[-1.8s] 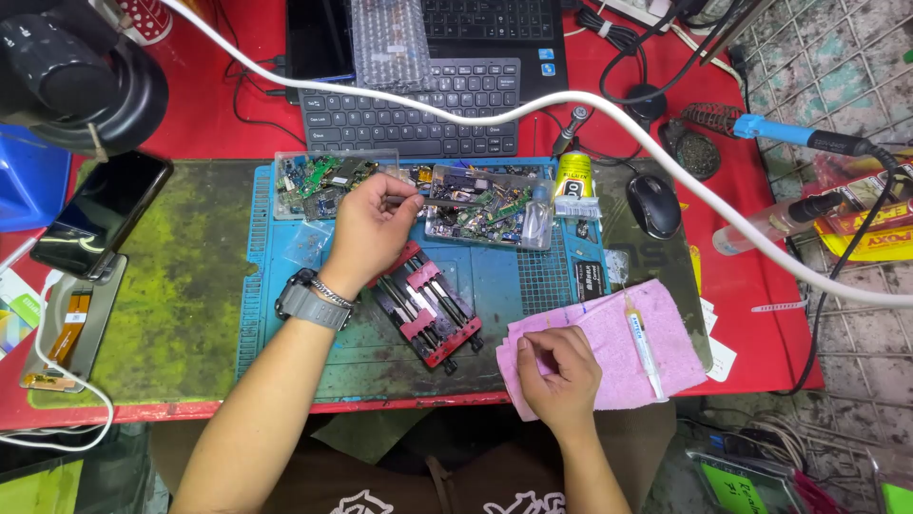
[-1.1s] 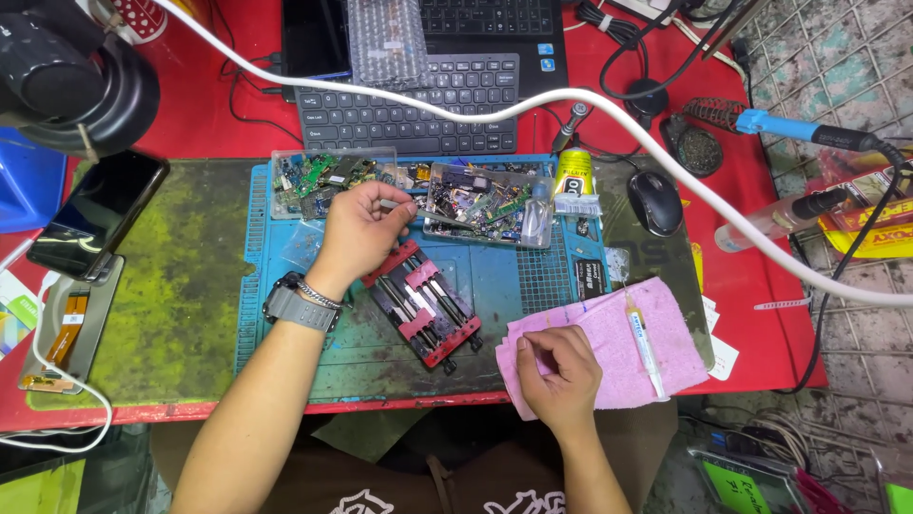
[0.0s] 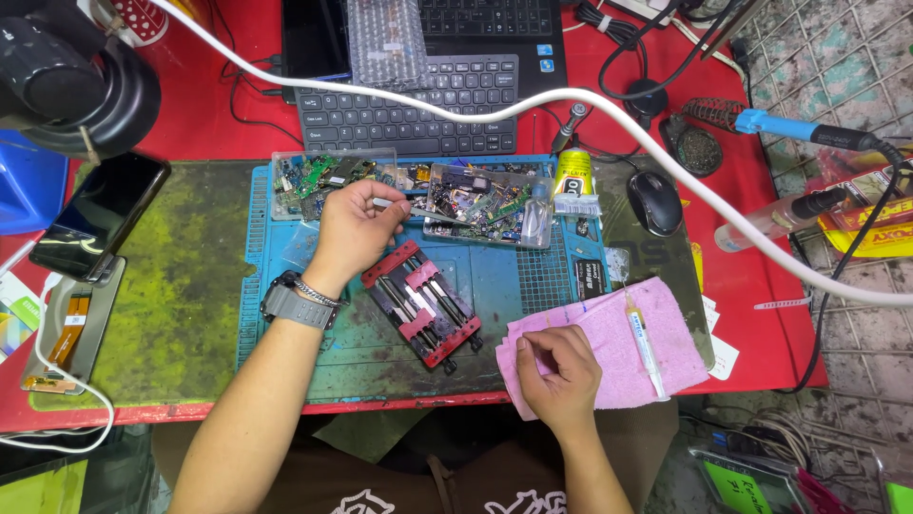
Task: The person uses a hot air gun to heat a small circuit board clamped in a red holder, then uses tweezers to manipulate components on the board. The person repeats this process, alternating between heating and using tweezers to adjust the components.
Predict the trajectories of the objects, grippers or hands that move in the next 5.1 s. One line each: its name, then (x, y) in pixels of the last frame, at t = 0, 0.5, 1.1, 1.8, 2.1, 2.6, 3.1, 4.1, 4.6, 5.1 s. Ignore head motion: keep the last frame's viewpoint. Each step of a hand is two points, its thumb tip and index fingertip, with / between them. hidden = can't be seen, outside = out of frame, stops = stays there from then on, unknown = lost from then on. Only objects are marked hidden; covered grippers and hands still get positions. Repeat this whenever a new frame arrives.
metal tweezers: (422, 213) (431, 218) (399, 214) (381, 282) (369, 306) (356, 385) (362, 393) (347, 392) stops
small green circuit board: hidden hidden (463, 226) (466, 287) (453, 301) (420, 348) stops
left hand: (406, 205)/(404, 203) (418, 208)/(414, 206) (386, 208)/(380, 203) (346, 277)/(335, 274) (337, 308)/(327, 305) (334, 398)/(326, 397) (343, 404)/(333, 402) (320, 402)/(313, 400) (315, 400)/(308, 396) (323, 398)/(314, 395)
right hand: (521, 340)/(522, 340) (522, 341)/(523, 340) (522, 341)/(522, 338) (523, 342)/(522, 342) (522, 341)/(522, 343) (520, 346)/(522, 346) (480, 372)/(484, 366) (445, 372)/(454, 364) stops

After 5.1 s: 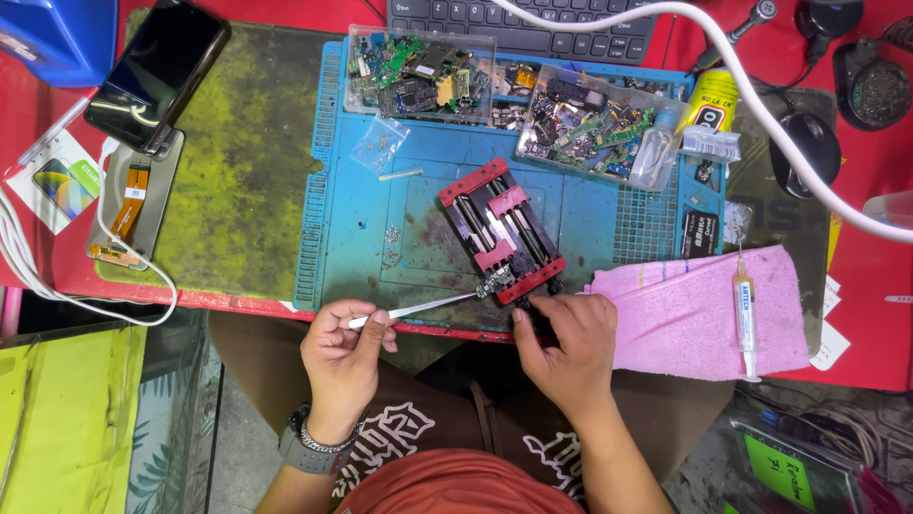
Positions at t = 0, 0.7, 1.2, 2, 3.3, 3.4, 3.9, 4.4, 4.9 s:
right hand: (517, 312)/(529, 304) (518, 308)/(528, 303) (518, 308)/(529, 303) (518, 312)/(522, 314) (511, 311)/(550, 278) (513, 307)/(555, 269) (517, 310)/(568, 256) (535, 301)/(569, 259) (513, 309)/(559, 260)

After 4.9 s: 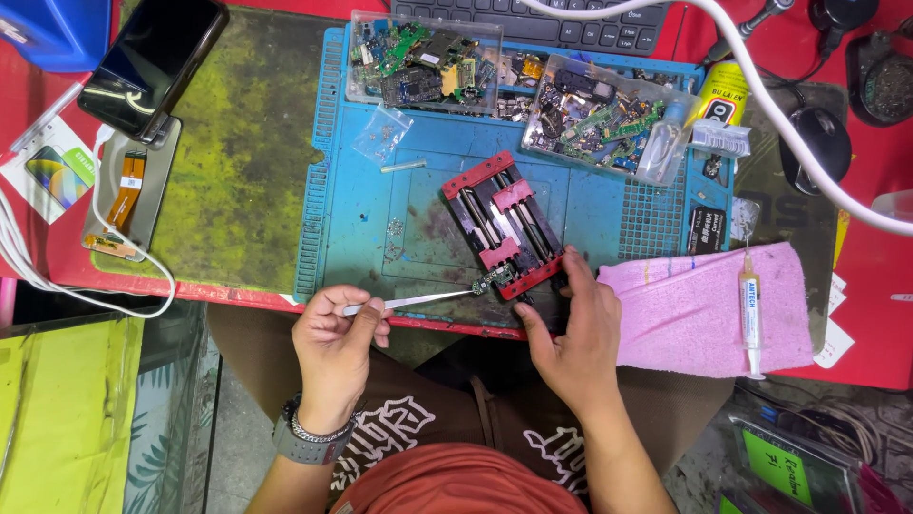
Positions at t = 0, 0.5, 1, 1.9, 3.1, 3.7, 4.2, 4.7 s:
metal tweezers: (408, 301) (408, 301) (408, 301) (408, 302) (387, 300) (379, 295) (382, 301) (417, 306)
left hand: (378, 299)/(367, 297) (379, 300)/(367, 298) (379, 300)/(368, 297) (379, 301)/(370, 298) (401, 301)/(402, 290) (404, 299)/(405, 306) (402, 298)/(401, 307) (447, 300)/(447, 290)
right hand: (518, 305)/(566, 256) (515, 305)/(540, 309) (512, 307)/(536, 301) (517, 301)/(534, 305) unknown

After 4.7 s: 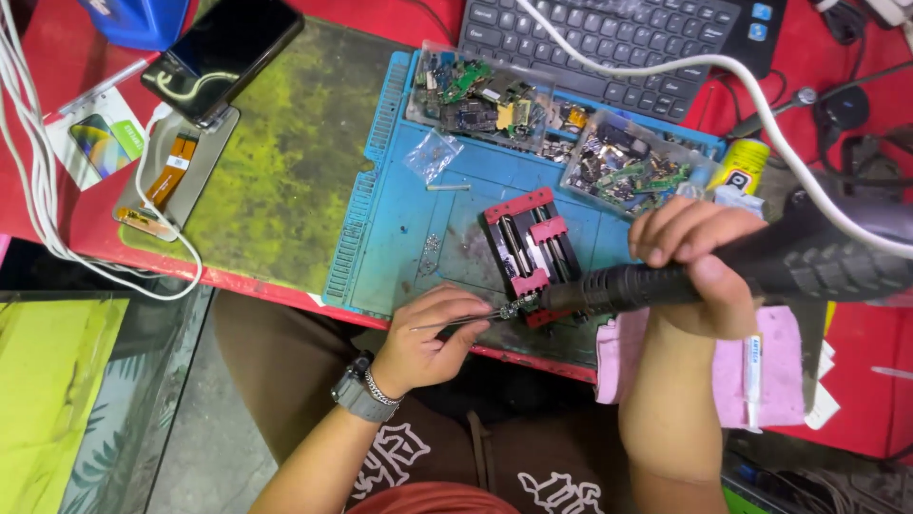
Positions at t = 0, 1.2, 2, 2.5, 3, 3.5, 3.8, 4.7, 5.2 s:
black hot air gun: (742, 271) (701, 277) stops
right hand: (696, 269)/(679, 264) (655, 274)/(648, 267) stops

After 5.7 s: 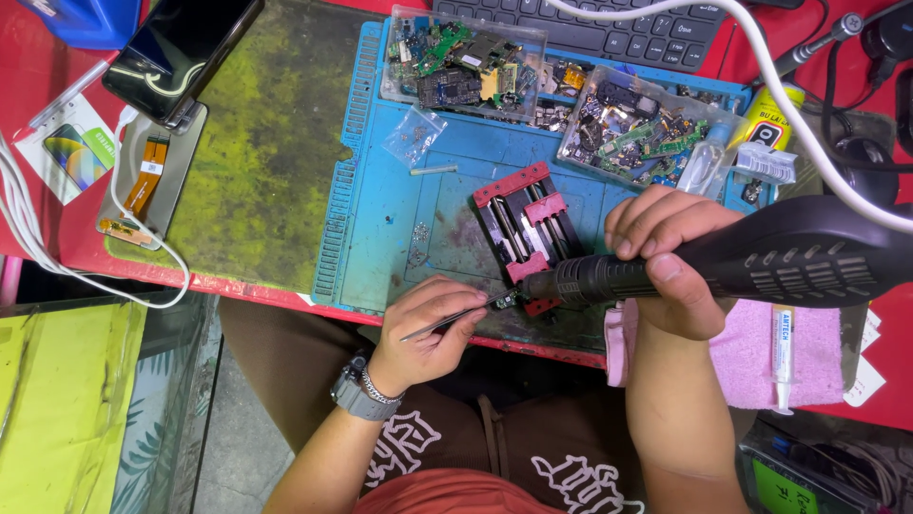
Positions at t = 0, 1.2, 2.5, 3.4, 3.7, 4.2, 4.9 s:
metal tweezers: (448, 320) (441, 319) (368, 276) (422, 321) (474, 320) stops
black hot air gun: (715, 264) (737, 247) (766, 221) (761, 223) (757, 225) stops
left hand: (481, 311)/(481, 303) (477, 311)/(477, 302) (390, 275)/(391, 262) (457, 307)/(458, 301) (509, 308)/(510, 302) stops
right hand: (655, 262)/(649, 256) (695, 238)/(680, 234) (725, 203)/(708, 206) (699, 212)/(697, 218) (694, 211)/(692, 218) (685, 214)/(687, 218) (689, 218)/(688, 222)

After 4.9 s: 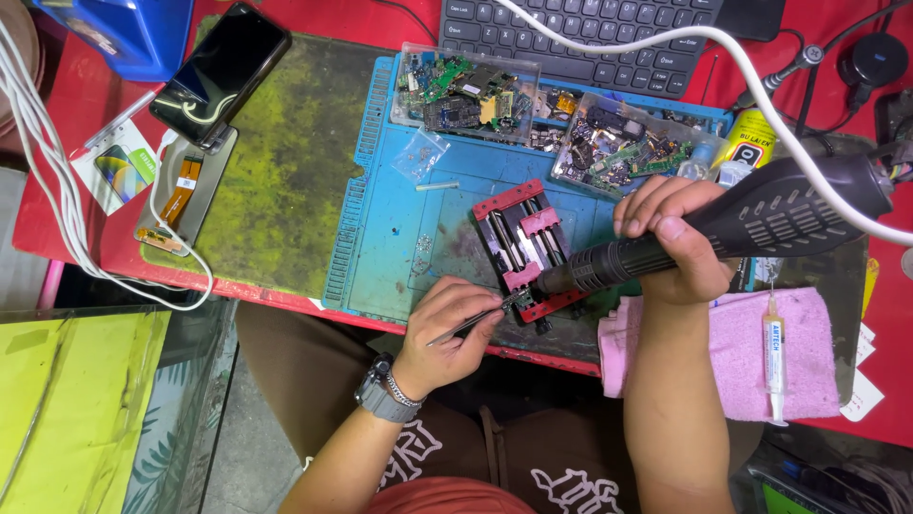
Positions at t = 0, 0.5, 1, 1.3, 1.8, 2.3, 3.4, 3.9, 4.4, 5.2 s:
metal tweezers: (469, 323) (471, 321) (472, 321) (472, 321) (472, 322) (473, 321) (473, 321) (474, 322) (475, 322) (366, 292)
left hand: (500, 309)/(502, 305) (501, 310)/(503, 306) (502, 310)/(504, 306) (502, 310)/(504, 306) (502, 310)/(504, 306) (503, 310)/(505, 305) (503, 311)/(505, 307) (503, 310)/(505, 305) (504, 311)/(506, 306) (377, 291)/(377, 291)
right hand: (660, 225)/(661, 229) (661, 226)/(662, 230) (658, 227)/(658, 231) (656, 227)/(656, 231) (657, 228)/(657, 232) (657, 227)/(656, 232) (656, 231)/(657, 232) (657, 230)/(656, 231) (657, 231)/(659, 232) (699, 216)/(680, 218)

